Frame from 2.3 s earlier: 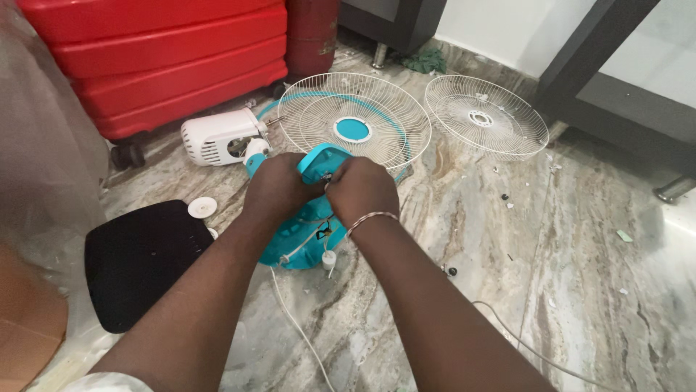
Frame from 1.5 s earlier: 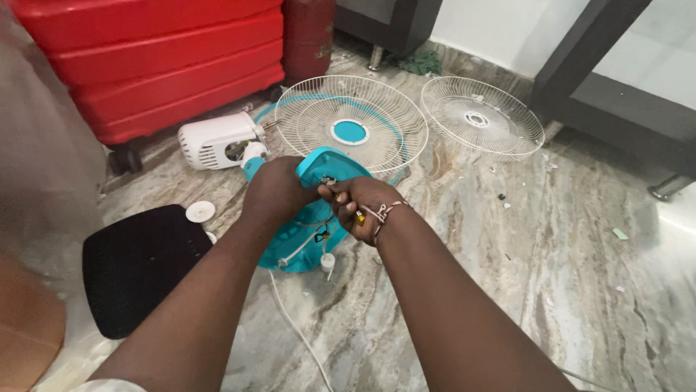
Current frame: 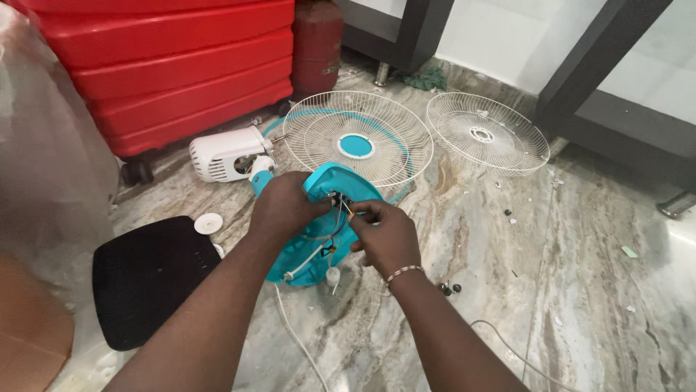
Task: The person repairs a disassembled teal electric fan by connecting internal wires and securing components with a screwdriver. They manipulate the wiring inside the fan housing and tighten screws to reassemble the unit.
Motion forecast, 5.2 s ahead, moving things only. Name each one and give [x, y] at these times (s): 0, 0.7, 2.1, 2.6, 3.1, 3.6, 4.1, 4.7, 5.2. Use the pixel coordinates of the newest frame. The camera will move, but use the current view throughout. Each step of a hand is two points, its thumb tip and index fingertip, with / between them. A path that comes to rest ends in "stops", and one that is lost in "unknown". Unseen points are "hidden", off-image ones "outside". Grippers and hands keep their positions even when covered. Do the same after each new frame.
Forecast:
teal fan base housing: [319, 231] [316, 232] [315, 232] [314, 235] [314, 235] [315, 233] [319, 228] [325, 224] [335, 220]
yellow screwdriver: [351, 215] [342, 213] [347, 215] [346, 216] [346, 217] [346, 218] [365, 228] [383, 237] [419, 241]
left hand: [329, 209]/[319, 192] [329, 208]/[319, 192] [328, 209]/[317, 194] [329, 208]/[318, 193] [330, 207]/[318, 194] [328, 208]/[319, 193] [329, 209]/[321, 191] [332, 204]/[323, 186] [346, 195]/[337, 155]
right hand: [350, 219]/[350, 211] [344, 217]/[342, 206] [339, 213]/[339, 206] [336, 210]/[340, 211] [336, 208]/[338, 209] [341, 205]/[337, 215] [355, 225]/[357, 231] [380, 243]/[377, 241] [409, 243]/[410, 243]

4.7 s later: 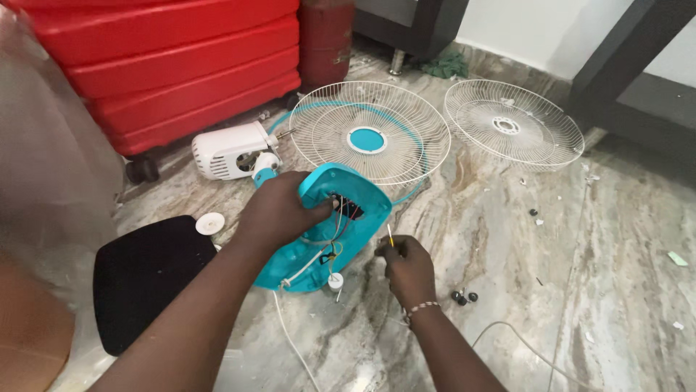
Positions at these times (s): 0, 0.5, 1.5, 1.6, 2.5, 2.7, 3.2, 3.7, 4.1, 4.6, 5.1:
teal fan base housing: [324, 231] [333, 228] [311, 226] stops
yellow screwdriver: [391, 242] [433, 246] [409, 275] [395, 277] [412, 285] [407, 285] [435, 275] [413, 281] [396, 286] [367, 280] [383, 280]
white plastic peg: [396, 275] [396, 275] [396, 275] [396, 275] [396, 275] [396, 275] [396, 275] [396, 275] [396, 275] [398, 270] [386, 254]
left hand: [332, 209]/[323, 189] [345, 200]/[336, 155] [342, 218]/[343, 215] [342, 219]/[341, 218] [353, 226]/[345, 219] stops
right hand: [388, 249]/[385, 246] [422, 247]/[423, 247] [399, 278]/[406, 279] [387, 281]/[393, 280] [401, 291]/[408, 284] [401, 291]/[405, 285] [436, 287]/[437, 272] [431, 294]/[435, 274] [413, 295]/[412, 271] [383, 296]/[373, 276] [396, 295]/[387, 284]

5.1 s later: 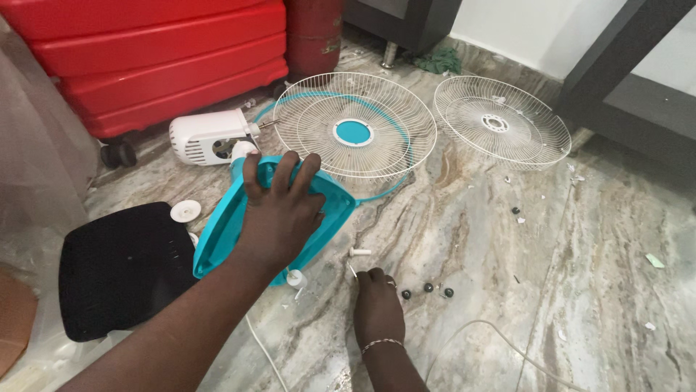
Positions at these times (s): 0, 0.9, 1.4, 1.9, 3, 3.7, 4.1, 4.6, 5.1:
yellow screwdriver: [355, 273] [373, 271] [374, 267] [364, 250] [355, 233] [353, 230] [357, 227] [358, 223] [353, 226]
small metal screw: hidden [348, 253] [347, 252] [338, 231] [323, 214] hidden hidden hidden hidden
right hand: [366, 289]/[359, 277] [353, 260]/[357, 252] [348, 261]/[360, 248] [340, 239]/[351, 231] [326, 219]/[337, 215] [326, 220]/[328, 213] [332, 220]/[330, 213] [329, 216]/[340, 208] [330, 216]/[334, 216]

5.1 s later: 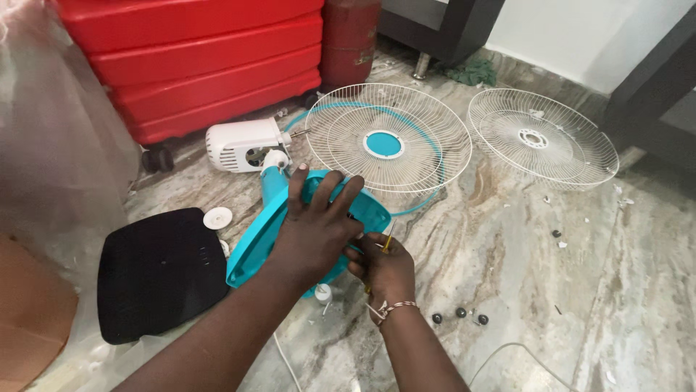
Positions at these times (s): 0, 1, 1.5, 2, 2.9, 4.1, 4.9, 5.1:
yellow screwdriver: [386, 247] [381, 264] [375, 257] stops
right hand: [363, 237]/[366, 235] [380, 273]/[381, 259] [374, 265]/[374, 255] [371, 263]/[371, 253] [378, 259]/[371, 251] [373, 256]/[368, 252] [373, 252]/[375, 248] [368, 255]/[378, 244]

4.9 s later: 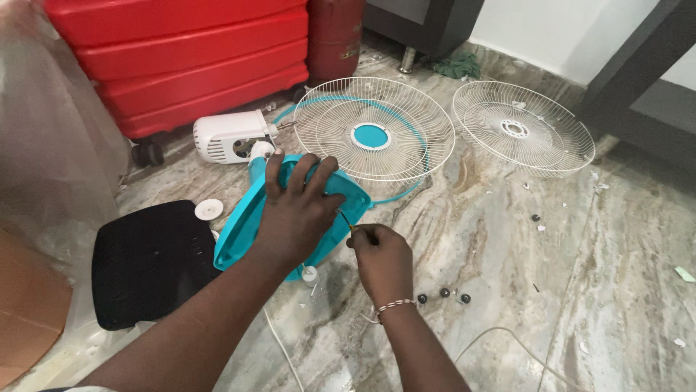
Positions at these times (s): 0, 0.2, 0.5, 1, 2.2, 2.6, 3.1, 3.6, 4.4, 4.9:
yellow screwdriver: [353, 230] [356, 233] [353, 229] [350, 231] [344, 221] [342, 220] [341, 215] [344, 219] stops
left hand: [332, 214]/[333, 209] [332, 219]/[333, 207] [329, 217]/[333, 208] [328, 215]/[330, 210] [324, 212]/[320, 214] [329, 214]/[325, 212] [329, 214]/[330, 211] [329, 211]/[331, 206] [324, 210]/[330, 201] [321, 211]/[329, 201]
right hand: [355, 232]/[357, 229] [350, 235]/[360, 226] [355, 233]/[354, 229] [346, 236]/[352, 233] [343, 226]/[348, 231] [340, 225]/[344, 229] [345, 221]/[345, 229] [344, 226]/[351, 225] [341, 226]/[347, 227] [344, 219]/[342, 227]

